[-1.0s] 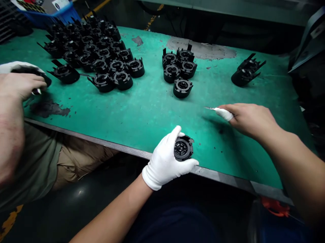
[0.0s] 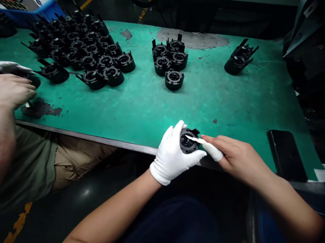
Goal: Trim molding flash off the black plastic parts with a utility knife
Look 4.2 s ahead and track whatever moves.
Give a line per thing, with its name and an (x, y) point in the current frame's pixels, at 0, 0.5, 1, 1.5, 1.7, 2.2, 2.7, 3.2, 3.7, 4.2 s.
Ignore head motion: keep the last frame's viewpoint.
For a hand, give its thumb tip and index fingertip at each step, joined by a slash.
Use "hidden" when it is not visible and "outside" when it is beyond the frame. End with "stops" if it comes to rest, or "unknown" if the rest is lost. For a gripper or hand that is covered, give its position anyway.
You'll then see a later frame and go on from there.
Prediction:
utility knife: (200, 141) (200, 140) (197, 139) (197, 140) (197, 140) (198, 138) (194, 145) (193, 143) (195, 142) (200, 137)
round black plastic part: (188, 141) (179, 140) stops
left hand: (202, 153)/(184, 123) (193, 160)/(179, 118) (193, 156)/(184, 120) (195, 155)/(185, 121) (200, 152)/(184, 122) (200, 152)/(183, 123) (190, 166)/(181, 114) (197, 153)/(179, 119) (199, 155)/(181, 120) (199, 155)/(180, 121)
right hand: (213, 150)/(202, 140) (213, 147)/(201, 139) (207, 144)/(198, 136) (210, 145)/(198, 137) (213, 145)/(198, 138) (210, 147)/(202, 137) (205, 151)/(195, 145) (205, 149)/(194, 142) (208, 149)/(196, 140) (209, 146)/(200, 141)

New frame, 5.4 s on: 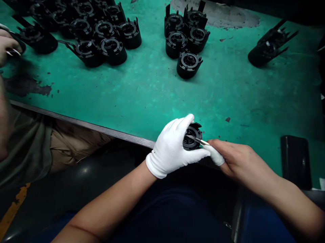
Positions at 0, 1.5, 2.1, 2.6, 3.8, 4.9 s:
utility knife: (203, 142) (219, 139) (206, 132) (208, 141) (206, 144) (208, 143)
left hand: (212, 156)/(196, 117) (201, 152)/(193, 133) (201, 149)/(188, 115) (203, 150)/(190, 120) (208, 151)/(191, 118) (203, 158)/(192, 117)
right hand: (216, 156)/(205, 153) (227, 150)/(217, 140) (226, 139)/(207, 130) (222, 154)/(205, 144) (225, 156)/(206, 141) (225, 157)/(211, 141)

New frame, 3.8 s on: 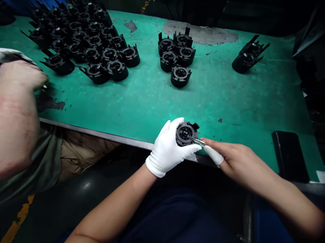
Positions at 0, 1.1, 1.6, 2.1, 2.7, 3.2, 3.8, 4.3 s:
utility knife: (201, 143) (203, 142) (200, 148) (202, 143) (202, 142) (203, 138) (210, 151) (209, 146)
round black plastic part: (186, 134) (186, 138) (187, 140) (187, 140) (188, 139) (189, 138) (191, 140) (188, 137)
left hand: (201, 149)/(185, 121) (199, 156)/(186, 119) (205, 159)/(185, 125) (206, 157)/(183, 125) (205, 153)/(185, 127) (206, 151)/(186, 129) (211, 151)/(190, 134) (202, 156)/(193, 124)
right hand: (219, 153)/(201, 141) (219, 154)/(205, 141) (215, 163)/(202, 147) (212, 152)/(204, 142) (212, 152)/(205, 140) (213, 146)/(206, 135) (218, 159)/(210, 147) (224, 154)/(210, 145)

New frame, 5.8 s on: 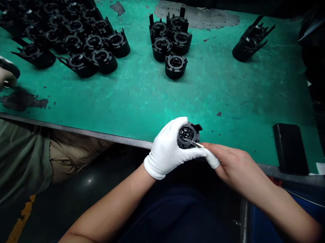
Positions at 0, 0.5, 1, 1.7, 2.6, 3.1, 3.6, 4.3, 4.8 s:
utility knife: (199, 146) (206, 147) (197, 130) (194, 125) (195, 138) (194, 139) (193, 137) (164, 172) (228, 147)
round black plastic part: (187, 136) (185, 133) (176, 127) (178, 127) (176, 130) (180, 131) (179, 131) (171, 129) (170, 131)
left hand: (207, 155)/(189, 120) (192, 148)/(192, 113) (184, 137)/(177, 106) (182, 136)/(176, 106) (178, 140)/(177, 108) (186, 145)/(186, 112) (186, 148)/(187, 115) (184, 142)/(165, 114) (176, 141)/(166, 113)
right hand: (215, 158)/(200, 147) (223, 156)/(206, 149) (206, 134)/(196, 128) (205, 129)/(195, 122) (207, 145)/(194, 142) (207, 147)/(192, 143) (201, 141)/(203, 147) (171, 177)/(166, 191) (232, 153)/(214, 168)

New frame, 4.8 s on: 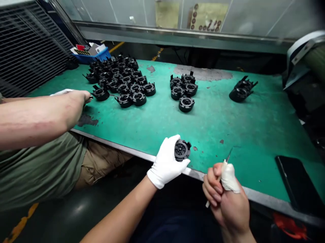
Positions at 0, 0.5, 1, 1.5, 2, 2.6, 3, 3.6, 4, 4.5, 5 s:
utility knife: (224, 164) (194, 147) (195, 143) (196, 151) (208, 188) (195, 178) (202, 183) (199, 181) (187, 177) (186, 176) (186, 178)
round black plastic part: (181, 150) (175, 140) (176, 137) (177, 147) (190, 166) (195, 159) (196, 164) (190, 171) (190, 164) (187, 161) (185, 168)
left hand: (186, 159)/(179, 136) (187, 152)/(169, 125) (186, 147)/(174, 127) (182, 140)/(176, 125) (194, 176)/(186, 162) (197, 178)/(186, 162) (196, 174)/(186, 161) (188, 178)/(185, 155) (182, 174)/(185, 158) (180, 175)/(185, 160) (178, 181)/(185, 174)
right hand: (228, 169)/(216, 180) (201, 152)/(194, 147) (202, 145)/(194, 141) (189, 163)/(186, 143) (210, 190)/(197, 186) (198, 180)/(192, 191) (197, 183)/(190, 180) (202, 181)/(186, 177) (190, 181)/(179, 175) (189, 178)/(179, 176) (190, 181)/(180, 182)

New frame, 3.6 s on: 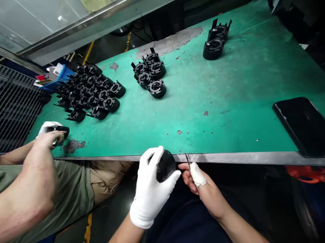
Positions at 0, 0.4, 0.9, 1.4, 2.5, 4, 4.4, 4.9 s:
utility knife: (190, 165) (177, 166) (177, 165) (178, 167) (177, 167) (218, 23) (221, 120) (228, 123)
round black plastic part: (166, 166) (164, 165) (162, 167) (164, 169) (152, 158) (135, 93) stops
round black plastic part: hidden hidden hidden hidden hidden (203, 68) (157, 151) (156, 151)
round black plastic part: hidden hidden hidden hidden hidden (213, 60) (176, 124) (176, 124)
left hand: (174, 168)/(163, 148) (171, 165)/(166, 151) (170, 167)/(167, 152) (171, 172)/(171, 166) (155, 154)/(151, 145) (190, 137)/(168, 119) (177, 155)/(154, 134) (178, 159)/(154, 134)
right hand: (190, 166)/(178, 165) (179, 169)/(170, 166) (179, 167)/(170, 167) (180, 169)/(173, 173) (177, 168)/(172, 171) (236, 25)/(237, 31) (207, 127)/(206, 123) (214, 131)/(215, 127)

